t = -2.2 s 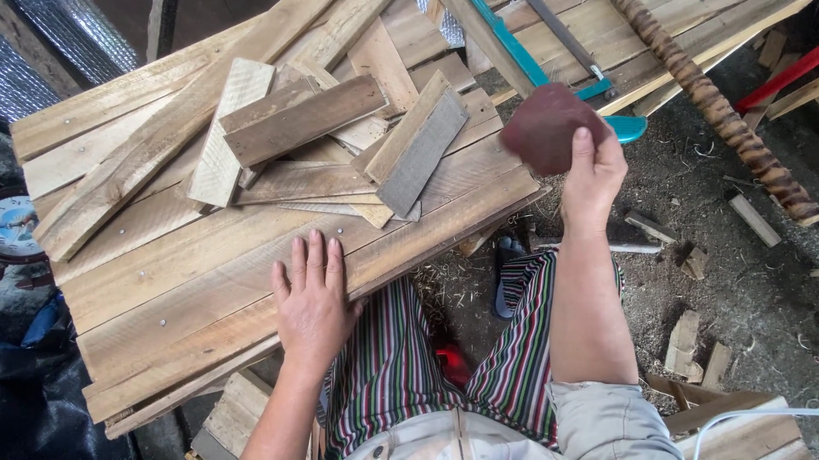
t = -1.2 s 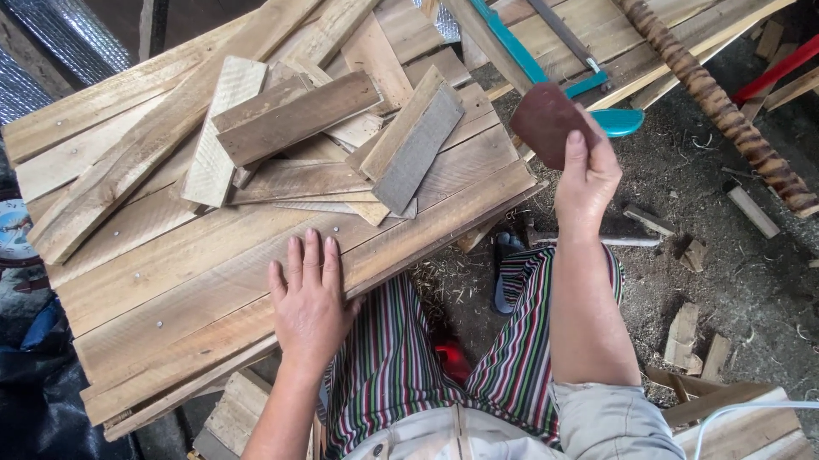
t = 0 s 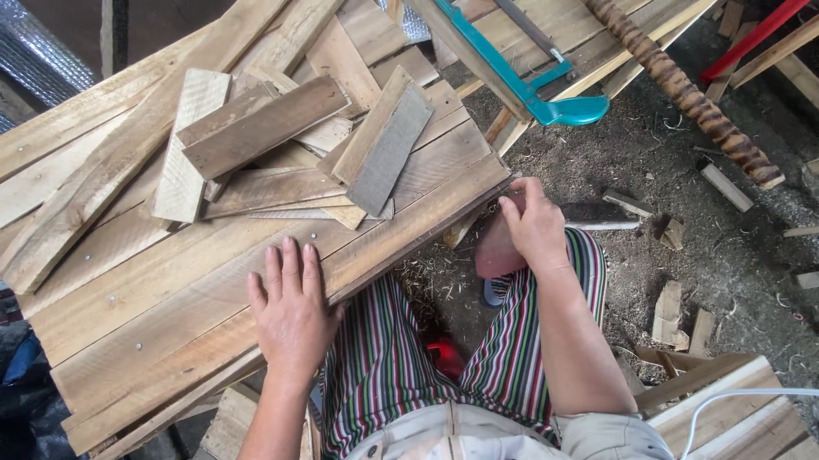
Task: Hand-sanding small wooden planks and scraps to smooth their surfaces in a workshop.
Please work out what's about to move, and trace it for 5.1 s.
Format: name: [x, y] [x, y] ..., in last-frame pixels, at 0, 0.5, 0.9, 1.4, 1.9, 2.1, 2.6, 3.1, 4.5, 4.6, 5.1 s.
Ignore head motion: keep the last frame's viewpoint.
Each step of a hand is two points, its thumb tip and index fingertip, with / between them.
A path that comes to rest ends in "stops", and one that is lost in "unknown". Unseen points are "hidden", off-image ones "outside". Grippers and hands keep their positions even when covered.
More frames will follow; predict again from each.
sandpaper sheet, maroon with a pale printed back: [502, 239] [490, 236] [514, 225] [536, 179] [427, 216] stops
left hand: [341, 313]/[309, 246] [342, 311]/[309, 247] [342, 309]/[309, 246] [341, 309]/[308, 246] [342, 308]/[307, 245] [342, 306]/[307, 245] [341, 309]/[301, 248] [342, 307]/[302, 248] [313, 247]/[312, 243] [314, 248]/[314, 243] [318, 242]/[315, 238]
right hand: [501, 201]/[513, 189] [501, 195]/[506, 195] [525, 185]/[545, 164] [536, 181]/[546, 165] [400, 259]/[391, 233] stops

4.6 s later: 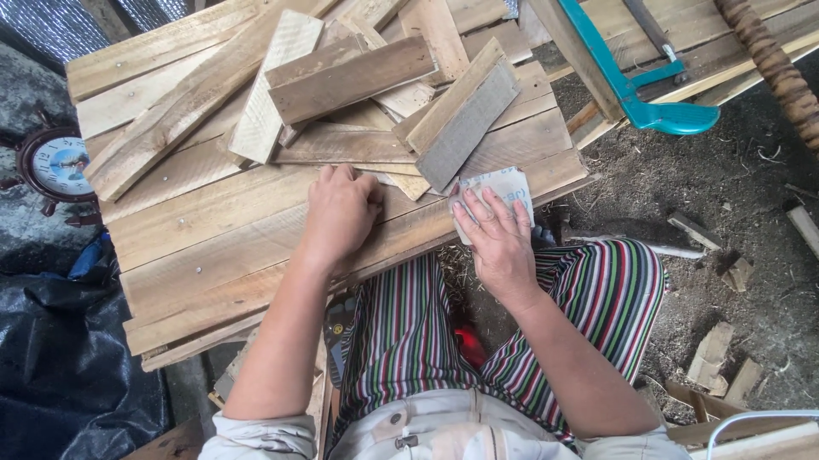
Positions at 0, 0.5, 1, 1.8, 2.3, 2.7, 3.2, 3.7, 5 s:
sandpaper sheet, maroon with a pale printed back: [493, 203] [492, 203] [493, 204] [494, 204] [493, 203] [494, 203] [503, 199] [578, 190] [566, 142]
left hand: [373, 211]/[374, 207] [380, 206]/[376, 202] [393, 203]/[387, 203] [437, 260]/[393, 196] [399, 229]/[382, 199] [390, 202]/[379, 196] [443, 233]/[429, 194] [438, 268]/[418, 187] [433, 262]/[421, 184]
right hand: [463, 240]/[455, 206] [463, 238]/[455, 206] [465, 235]/[455, 206] [463, 238]/[456, 205] [466, 233]/[454, 205] [467, 233]/[455, 205] [483, 227]/[466, 201] [554, 210]/[537, 185] [529, 170]/[527, 137]

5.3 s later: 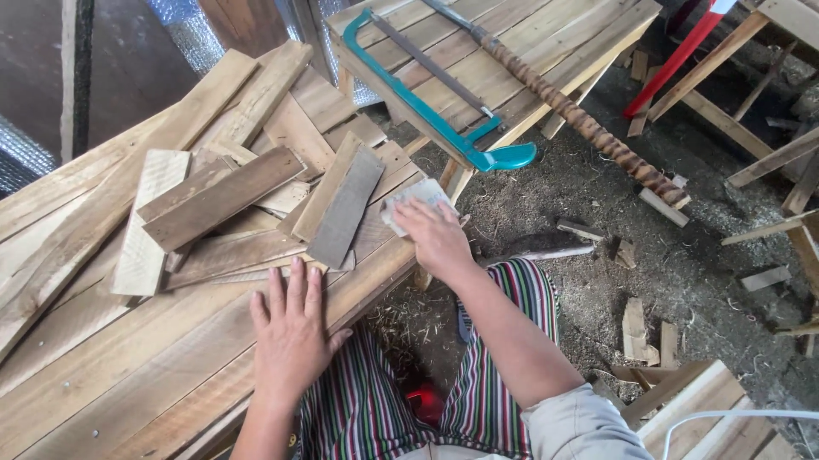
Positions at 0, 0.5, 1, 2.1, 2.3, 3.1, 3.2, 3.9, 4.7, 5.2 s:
sandpaper sheet, maroon with a pale printed back: [417, 207] [402, 228] [402, 228] [399, 226] [398, 227] [398, 212] [404, 216] [427, 241] [445, 256] [389, 320]
right hand: [415, 237]/[385, 214] [440, 176]/[455, 140] [451, 154]/[476, 127] [401, 280]/[391, 215] [401, 284]/[385, 231] [397, 243]/[386, 215] [407, 251]/[387, 226] [431, 269]/[411, 250] [441, 277]/[426, 259] [399, 323]/[373, 313]

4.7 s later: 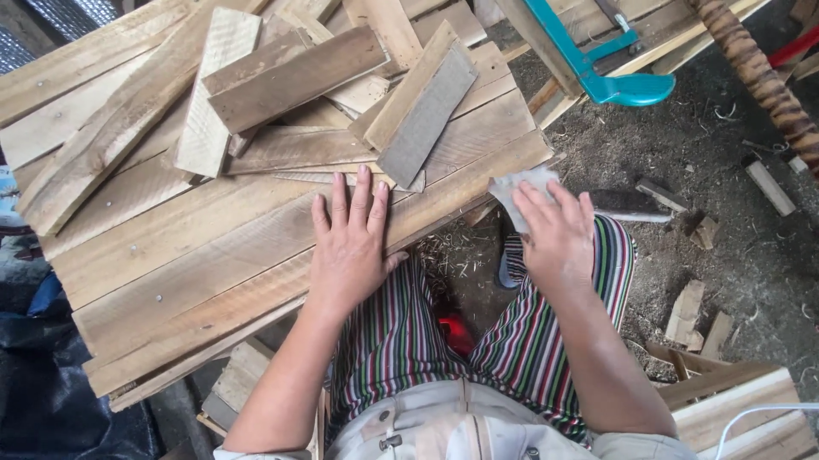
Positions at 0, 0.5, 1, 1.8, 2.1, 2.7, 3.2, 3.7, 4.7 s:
sandpaper sheet, maroon with a pale printed back: [526, 197] [453, 254] [589, 190] [569, 198] [570, 197] [548, 196] [563, 190] [553, 191] [447, 209]
left hand: [403, 261]/[384, 184] [398, 262]/[383, 187] [441, 286]/[438, 231] [489, 293]/[497, 247] [461, 275]/[456, 231] [416, 248]/[373, 197] [412, 256]/[382, 200] stops
right hand: [516, 219]/[505, 196] [463, 260]/[437, 243] [593, 203]/[598, 199] [579, 206]/[575, 213] [578, 207]/[576, 218] [558, 205]/[556, 201] [580, 201]/[575, 192] [547, 225]/[565, 201] [437, 239]/[432, 210]

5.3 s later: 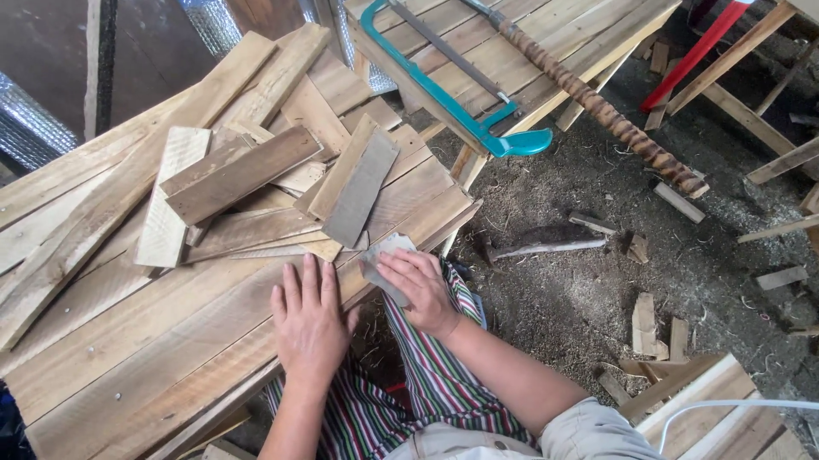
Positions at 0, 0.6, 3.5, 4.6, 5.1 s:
sandpaper sheet, maroon with a pale printed back: [389, 264] [390, 264] [511, 208] [373, 295] [393, 274]
left hand: [358, 310]/[327, 262] [359, 309]/[326, 262] outside [422, 390]/[414, 373] [421, 388]/[413, 370]
right hand: [390, 288]/[379, 266] [384, 294]/[380, 266] [501, 204]/[519, 208] [377, 310]/[365, 294] [414, 281]/[385, 270]

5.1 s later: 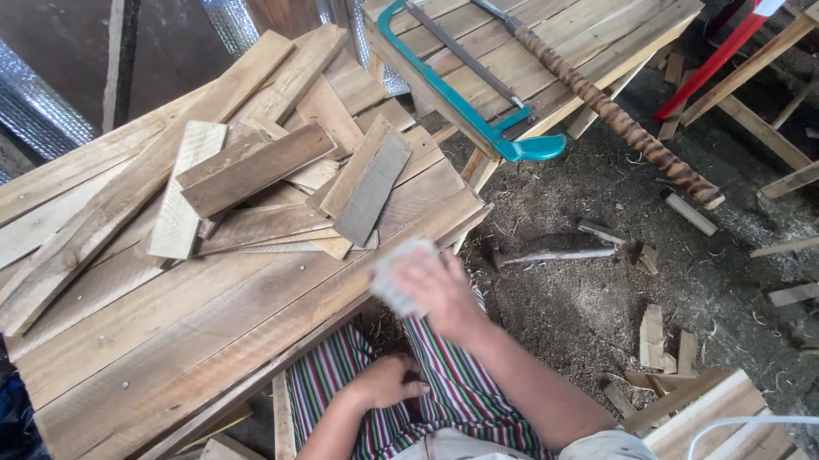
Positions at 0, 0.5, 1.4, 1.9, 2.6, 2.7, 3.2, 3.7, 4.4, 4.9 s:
sandpaper sheet, maroon with a pale printed back: [406, 276] [450, 233] [471, 216] [410, 262] [420, 257] [451, 227] [437, 239] [418, 258] [442, 237] [402, 270]
right hand: [426, 284]/[398, 272] [474, 263]/[439, 234] [468, 238]/[454, 214] [426, 285]/[400, 258] [436, 277]/[409, 252] [469, 258]/[436, 226] [455, 263]/[425, 233] [433, 277]/[409, 254] [455, 257]/[431, 235] [426, 281]/[392, 267]

